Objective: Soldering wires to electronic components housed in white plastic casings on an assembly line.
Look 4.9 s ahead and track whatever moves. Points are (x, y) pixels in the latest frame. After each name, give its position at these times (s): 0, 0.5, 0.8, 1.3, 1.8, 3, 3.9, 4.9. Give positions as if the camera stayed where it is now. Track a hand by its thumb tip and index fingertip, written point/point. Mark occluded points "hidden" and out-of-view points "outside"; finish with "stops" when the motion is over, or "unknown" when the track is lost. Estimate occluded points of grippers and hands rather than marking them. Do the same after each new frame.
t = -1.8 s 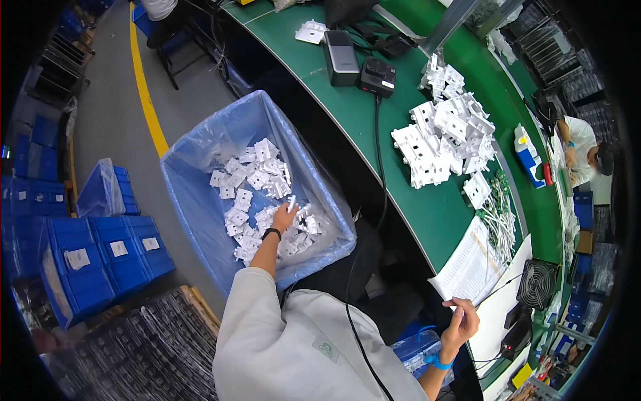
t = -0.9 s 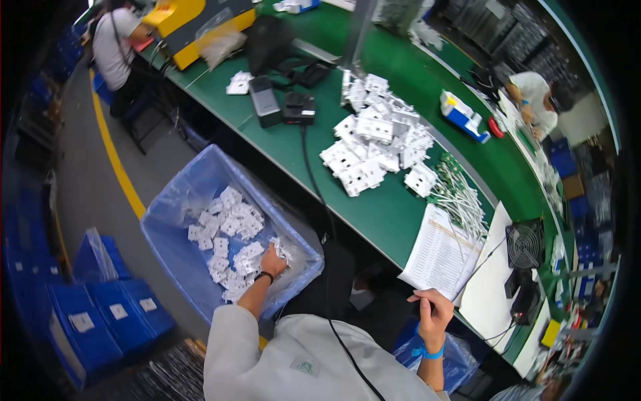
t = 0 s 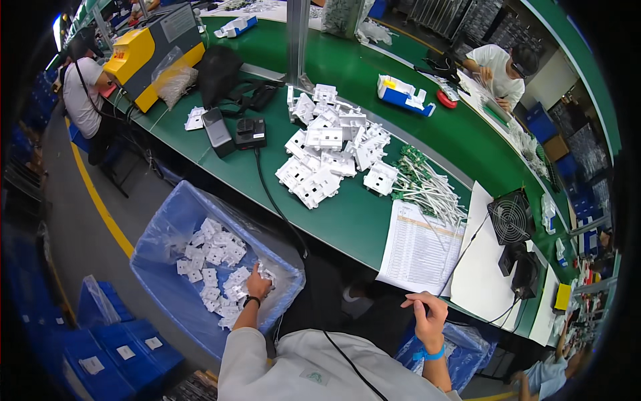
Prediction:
handful of white plastic casings: (262, 275) (259, 269) (239, 268) (187, 243) (330, 97) hidden hidden hidden
handful of white plastic casings: hidden hidden hidden hidden hidden (276, 283) (257, 277) (336, 74)
left hand: (267, 279)/(257, 264) (264, 274)/(249, 265) (246, 274)/(231, 271) (189, 250)/(174, 244) (331, 115)/(322, 93) (282, 275)/(280, 276) (261, 275)/(258, 272) (340, 80)/(325, 78)
right hand: (414, 301)/(408, 297) (394, 293)/(387, 289) (386, 291)/(378, 288) (382, 290)/(374, 288) (390, 294)/(384, 289) (382, 305)/(374, 303) (355, 293)/(348, 291) (370, 285)/(363, 283)

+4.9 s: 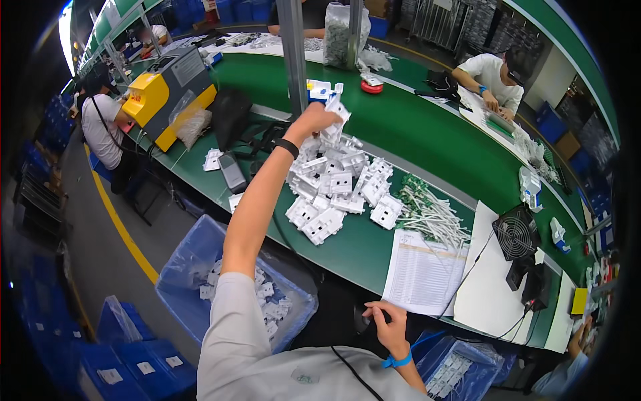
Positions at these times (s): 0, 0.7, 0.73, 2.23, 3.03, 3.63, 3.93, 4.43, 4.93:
handful of white plastic casings: (335, 113) (317, 132) (317, 132) hidden hidden hidden hidden hidden hidden
white plastic casing: (236, 203) (236, 203) (236, 203) (449, 292) (426, 270) (395, 261) (381, 256) stops
small green circuit board with white wire: hidden hidden hidden hidden hidden hidden hidden (409, 182) (437, 171)
left hand: (338, 119)/(326, 117) (245, 162)/(225, 160) (233, 178)/(212, 176) (428, 272)/(434, 264) (421, 263)/(416, 263) (390, 253)/(387, 235) (381, 247)/(375, 226) (386, 249)/(384, 237) (385, 250)/(383, 238)
right hand: (372, 308)/(366, 306) (368, 305)/(362, 304) (368, 306)/(362, 304) (432, 303)/(440, 286) (471, 314)/(470, 309) (420, 296)/(419, 289) (414, 214)/(416, 211) (408, 184)/(411, 178) (436, 166)/(439, 161)

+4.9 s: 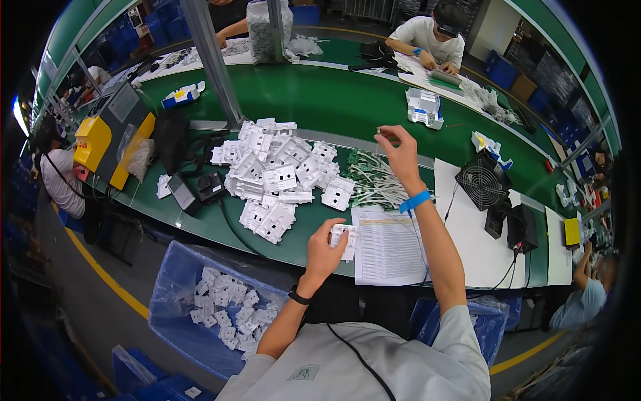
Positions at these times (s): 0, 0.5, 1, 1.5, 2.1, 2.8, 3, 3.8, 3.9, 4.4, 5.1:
white plastic casing: (344, 241) (341, 239) (352, 226) (364, 231) (381, 227) (444, 235) (454, 258) (450, 243) (451, 241) (456, 243) (454, 238)
small green circuit board with white wire: (381, 140) (427, 133) (367, 215) (380, 224) (400, 224) (452, 232) (462, 259) (457, 243) (456, 241) stops
black soldering iron: (504, 212) (504, 212) (504, 212) (504, 212) (504, 212) (504, 212) (504, 212) (509, 218) (510, 221) (502, 251) (484, 249)
left hand: (346, 232)/(342, 221) (343, 230)/(339, 219) (363, 225)/(357, 208) (374, 232)/(372, 221) (390, 221)/(387, 217) (450, 234)/(451, 218) (459, 259)/(463, 241) (451, 242)/(455, 228) (450, 241)/(455, 227) (453, 251)/(460, 240) (449, 249)/(457, 242)
right hand: (378, 136)/(380, 130) (428, 121)/(423, 115) (373, 219)/(372, 212) (381, 224)/(386, 217) (413, 232)/(409, 227) (479, 241)/(476, 239) (500, 224)/(512, 224) (511, 209)/(511, 211) (513, 213)/(513, 214) (504, 242)/(504, 242) (488, 241)/(488, 242)

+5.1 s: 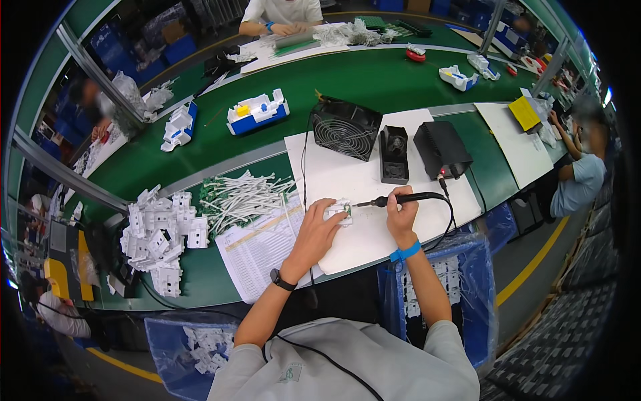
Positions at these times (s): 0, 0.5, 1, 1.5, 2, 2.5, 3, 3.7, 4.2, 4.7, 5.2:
small green circuit board with white wire: (348, 210) (348, 210) (348, 209) (349, 209) (347, 209) (347, 208) (347, 208) (346, 192) stops
black soldering iron: (397, 199) (394, 202) (395, 202) (402, 203) (393, 215) (391, 214) (391, 213) (408, 194) (390, 200) (387, 203) (384, 201)
right hand: (388, 193)/(390, 194) (385, 195)/(388, 196) (385, 197)/(388, 197) (394, 197)/(397, 197) (381, 210)/(386, 208) (378, 209)/(384, 208) (377, 209)/(383, 208) (397, 187)/(407, 187) (377, 191)/(383, 194) (374, 195)/(380, 200) (369, 195)/(374, 198)

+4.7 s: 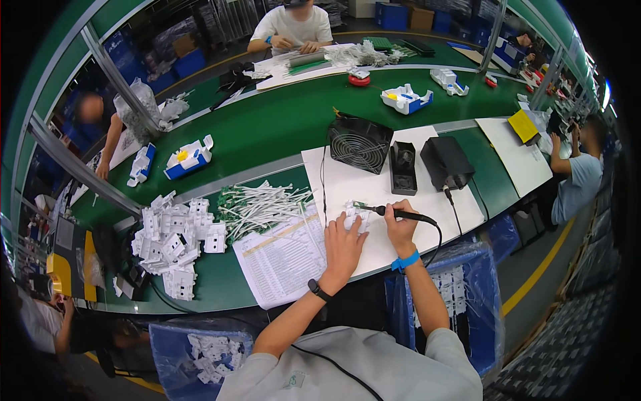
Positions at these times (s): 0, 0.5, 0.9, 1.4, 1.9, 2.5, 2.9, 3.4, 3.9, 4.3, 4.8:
white plastic casing: (356, 215) (354, 214) (353, 214) (352, 214) (353, 214) (353, 213) (352, 214) (351, 213) (349, 215) (357, 213) (284, 190)
small green circuit board with white wire: (360, 206) (358, 205) (356, 204) (353, 204) (356, 203) (356, 203) (354, 203) (352, 202) (349, 205) (359, 207) (271, 183)
black soldering iron: (397, 213) (394, 211) (394, 211) (403, 210) (402, 212) (400, 211) (402, 210) (435, 193) (417, 161) (411, 158) (411, 158)
left hand: (364, 233)/(357, 217) (365, 233)/(357, 217) (364, 233)/(357, 217) (363, 234)/(357, 217) (363, 233)/(356, 217) (363, 233)/(356, 217) (362, 233)/(356, 217) (362, 234)/(356, 218) (363, 234)/(357, 218) (368, 233)/(368, 214) (303, 216)/(304, 196)
right hand: (385, 204)/(391, 209) (380, 204)/(385, 208) (381, 204)/(386, 208) (391, 202)/(394, 207) (394, 203)/(398, 209) (391, 203)/(396, 210) (394, 201)/(397, 208) (429, 182)/(430, 188) (406, 155)/(411, 156) (407, 172)/(412, 172) (401, 191)/(404, 195)

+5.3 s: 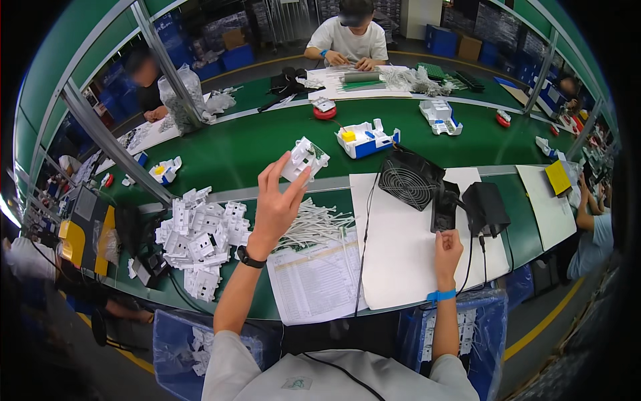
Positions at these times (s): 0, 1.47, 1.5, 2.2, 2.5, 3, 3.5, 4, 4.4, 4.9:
white plastic casing: (304, 161) (169, 212) stops
small green circuit board with white wire: (317, 153) (179, 221) stops
white plastic casing: (235, 212) (251, 203) (250, 203) (230, 172) (244, 194) (254, 225) (254, 243) (258, 260) (279, 250) (293, 272)
small green circuit board with white wire: hidden (286, 195) (284, 196) (289, 163) (258, 192) (268, 218) (274, 239) (275, 254) (293, 249) (312, 270)
left hand: (300, 188)/(310, 169) (253, 210)/(238, 196) (255, 210)/(239, 193) (226, 175)/(222, 161) (248, 193)/(245, 175) (264, 226)/(258, 203) (263, 239)/(257, 224) (272, 254)/(260, 237) (286, 246)/(275, 231) (301, 264)/(294, 251)
right hand: (437, 232)/(440, 238) (285, 195)/(286, 192) (284, 193)/(286, 190) (288, 161)/(291, 157) (262, 193)/(263, 187) (266, 216)/(270, 212) (283, 246)/(286, 235) (288, 261)/(287, 254) (302, 270)/(293, 257) (325, 287)/(325, 275)

